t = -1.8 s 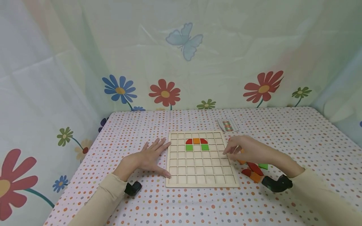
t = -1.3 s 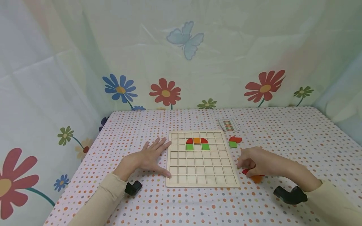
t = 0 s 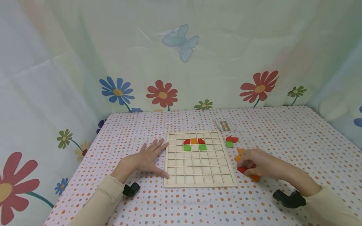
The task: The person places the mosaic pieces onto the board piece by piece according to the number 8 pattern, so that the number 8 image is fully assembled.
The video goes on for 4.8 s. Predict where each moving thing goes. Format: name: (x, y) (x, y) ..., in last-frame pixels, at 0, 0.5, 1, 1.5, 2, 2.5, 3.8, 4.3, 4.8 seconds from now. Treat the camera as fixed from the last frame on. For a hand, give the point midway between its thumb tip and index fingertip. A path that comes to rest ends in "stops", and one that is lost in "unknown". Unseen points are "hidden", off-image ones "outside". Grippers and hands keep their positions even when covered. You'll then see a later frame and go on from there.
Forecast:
red quarter-circle tile: (242, 169) (242, 170) (238, 167) (216, 162) (195, 157) (188, 153) stops
right hand: (250, 173) (248, 173) (240, 172) (221, 166) (199, 159) (194, 152) (196, 154) (222, 162) (243, 164)

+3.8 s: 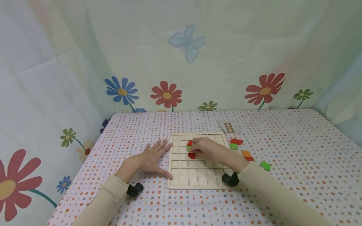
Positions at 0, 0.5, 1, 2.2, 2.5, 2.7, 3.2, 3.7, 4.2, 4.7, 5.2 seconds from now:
orange square tile: hidden hidden (244, 161) (245, 160) (245, 160) (245, 160) (219, 152) (200, 155) stops
right hand: (200, 155) (226, 164) (248, 167) (250, 165) (250, 165) (250, 165) (226, 153) (206, 155) stops

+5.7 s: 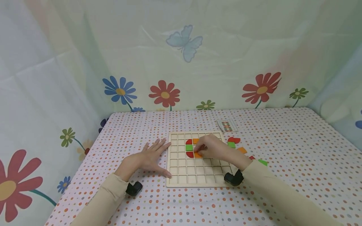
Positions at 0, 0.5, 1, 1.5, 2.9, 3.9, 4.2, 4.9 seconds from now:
red quarter-circle tile: (252, 160) (252, 160) (252, 160) (252, 160) (250, 157) (223, 153) (220, 156) (209, 151)
right hand: (205, 153) (237, 156) (267, 162) (259, 161) (256, 161) (226, 155) (225, 160) (216, 153)

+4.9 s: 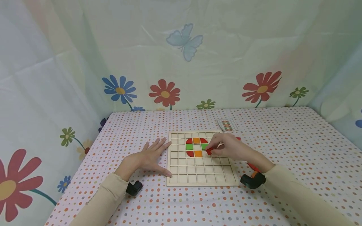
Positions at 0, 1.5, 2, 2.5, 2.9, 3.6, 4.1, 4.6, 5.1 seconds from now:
orange square tile: (242, 149) (242, 149) (242, 149) (242, 149) (242, 149) (241, 149) (240, 150) (240, 150) (208, 156)
right hand: (216, 152) (211, 153) (212, 153) (236, 154) (262, 161) (248, 151) (247, 152) (247, 152) (216, 156)

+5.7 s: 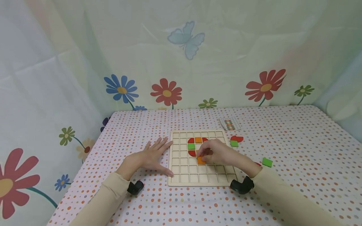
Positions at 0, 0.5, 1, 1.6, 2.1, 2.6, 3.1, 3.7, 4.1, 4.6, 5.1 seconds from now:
red quarter-circle tile: (257, 164) (257, 164) (257, 164) (257, 164) (254, 164) (254, 164) (255, 163) (247, 162) (221, 156) (210, 157) (210, 160)
right hand: (208, 160) (207, 160) (208, 159) (242, 159) (259, 166) (261, 165) (262, 165) (252, 166) (227, 160) (215, 160) (214, 159)

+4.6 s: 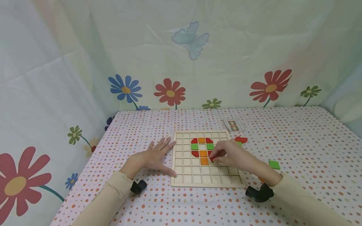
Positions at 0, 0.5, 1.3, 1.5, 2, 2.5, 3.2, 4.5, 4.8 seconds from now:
red quarter-circle tile: (270, 173) (270, 173) (270, 173) (270, 173) (270, 173) (266, 169) (266, 168) (195, 161) (195, 162)
right hand: (219, 161) (217, 160) (219, 161) (219, 162) (251, 166) (272, 171) (272, 170) (202, 159) (202, 162)

